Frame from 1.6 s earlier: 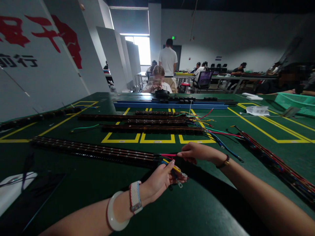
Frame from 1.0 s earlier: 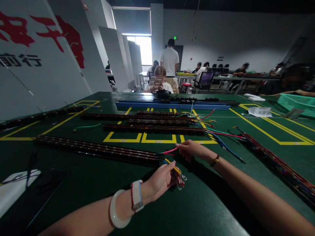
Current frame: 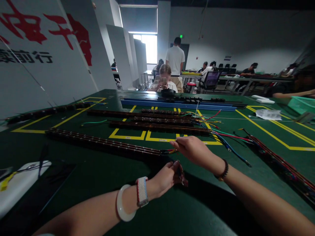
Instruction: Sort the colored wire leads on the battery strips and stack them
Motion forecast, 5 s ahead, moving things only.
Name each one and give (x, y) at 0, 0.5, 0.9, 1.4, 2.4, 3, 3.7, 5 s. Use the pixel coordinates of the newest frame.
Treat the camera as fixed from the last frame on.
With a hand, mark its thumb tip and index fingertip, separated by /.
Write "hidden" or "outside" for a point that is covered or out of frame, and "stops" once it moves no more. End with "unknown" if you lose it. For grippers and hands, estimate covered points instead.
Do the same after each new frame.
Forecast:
red wire lead: (172, 151) (175, 150) (177, 150) (175, 150) (173, 156) (175, 156) (172, 158) (172, 158)
yellow wire lead: (173, 152) (170, 150) (168, 149) (168, 149) (171, 157) (173, 159) (170, 160) (169, 161)
blue wire lead: (171, 161) (170, 159) (176, 167) (170, 163) (175, 174) (176, 173) hidden hidden
left hand: (180, 161)/(182, 168) (180, 161)/(182, 168) (180, 164)/(182, 169) (180, 163)/(174, 175) (179, 167)/(184, 167) (179, 161)/(187, 165) (179, 161)/(184, 163) (180, 161)/(182, 166)
right hand: (171, 143)/(178, 150) (152, 145)/(160, 149) (184, 141)/(183, 145) (179, 146)/(184, 155) (178, 156)/(177, 156) (183, 167)/(187, 168) (184, 169)/(181, 166) (188, 174)/(185, 172)

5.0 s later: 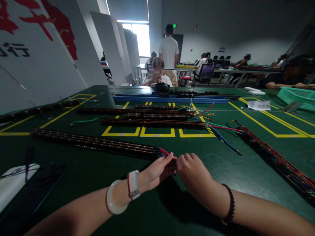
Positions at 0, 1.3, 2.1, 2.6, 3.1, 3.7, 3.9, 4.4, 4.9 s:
red wire lead: (166, 153) (167, 142) (167, 146) stops
yellow wire lead: (164, 155) (170, 159) (172, 159) (164, 149) (163, 148) (161, 146) (161, 146) (161, 146) (160, 148)
blue wire lead: hidden (166, 157) (163, 156) (165, 154) (166, 158) (167, 164) (164, 165) (163, 166) (168, 168)
right hand: (183, 167)/(179, 165) (173, 135)/(174, 141) (177, 172)/(185, 172) (164, 147)/(173, 151) (139, 147)/(148, 148) (175, 142)/(180, 150) (175, 142)/(180, 149) (174, 141)/(178, 148) (171, 146)/(162, 155)

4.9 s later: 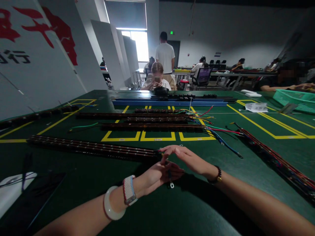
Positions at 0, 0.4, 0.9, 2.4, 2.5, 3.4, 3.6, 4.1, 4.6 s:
red wire lead: (169, 149) (168, 150) (170, 154) (166, 157) (166, 156) (168, 146) (168, 148) stops
yellow wire lead: (162, 153) (171, 157) (171, 158) (164, 159) (165, 160) (170, 165) (171, 165) (172, 163) (168, 153)
blue wire lead: (169, 172) (168, 169) (169, 170) (169, 171) (169, 171) (170, 172) (171, 173) (171, 171) (165, 158)
left hand: (173, 167)/(177, 166) (175, 166)/(180, 164) (174, 164)/(180, 167) (175, 161)/(179, 162) (175, 161)/(179, 163) (174, 161)/(175, 168) (173, 162)/(175, 166) (175, 162)/(177, 166) (172, 158)/(176, 167)
right hand: (173, 150)/(163, 160) (181, 161)/(171, 145) (180, 165)/(176, 162) (180, 167)/(173, 167) unknown

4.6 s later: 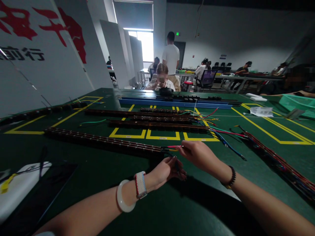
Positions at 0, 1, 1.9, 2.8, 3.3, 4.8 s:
red wire lead: (174, 147) (176, 147) (174, 148) (174, 148) (174, 153) (172, 156)
yellow wire lead: (173, 151) (171, 152) (171, 152) (177, 154) (173, 155) (170, 157)
blue wire lead: (171, 155) (175, 167) (173, 168) (174, 167) (176, 167) (176, 168)
left hand: (178, 156)/(182, 165) (175, 157)/(179, 165) (178, 159)/(180, 168) (179, 162)/(182, 167) (180, 157)/(186, 161) (181, 158)/(182, 164)
right hand: (178, 149)/(183, 154) (188, 140)/(186, 146) (183, 144)/(181, 144) (186, 156)/(178, 146) unknown

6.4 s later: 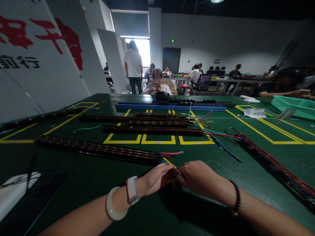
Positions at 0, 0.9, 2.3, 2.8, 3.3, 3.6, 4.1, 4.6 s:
yellow wire lead: (171, 165) hidden (166, 157) (166, 159) (172, 160) (170, 161) hidden hidden
blue wire lead: (164, 163) hidden (168, 171) (169, 173) (169, 172) (169, 173) hidden hidden
right hand: (179, 174)/(185, 177) (147, 159)/(156, 159) (178, 148)/(177, 149) (171, 161)/(164, 154) (181, 164)/(175, 149) (179, 166)/(177, 165) (175, 173)/(173, 170) (174, 173)/(172, 166)

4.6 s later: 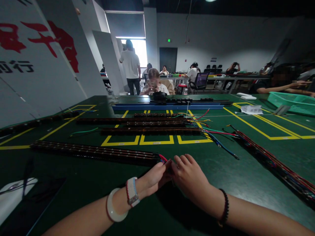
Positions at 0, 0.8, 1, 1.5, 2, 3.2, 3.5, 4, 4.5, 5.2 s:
red wire lead: (164, 158) (164, 159) (167, 158) (168, 152) (167, 154) (167, 154) (167, 154) (171, 154) (171, 154) (171, 156)
yellow wire lead: hidden (163, 162) (170, 167) (169, 167) (170, 167) (165, 157) (163, 155) (163, 155) (163, 155) hidden
blue wire lead: hidden (170, 173) (169, 175) (167, 171) (168, 173) (168, 173) (168, 173) (162, 174) (163, 174) hidden
left hand: (173, 163)/(173, 166) (174, 162)/(178, 170) (176, 162)/(179, 168) (172, 163)/(173, 168) (172, 163)/(176, 167) (175, 170)/(178, 163) (172, 164)/(174, 166) (171, 162)/(167, 174) (171, 164)/(168, 177) (136, 164)/(138, 152)
right hand: (173, 173)/(171, 166) (175, 168)/(181, 173) (177, 161)/(184, 166) (173, 146)/(177, 151) (174, 156)/(187, 161) (139, 154)/(144, 154) (166, 147)/(174, 153) (178, 150)/(178, 153) (178, 151)/(178, 155) (146, 172)/(141, 159)

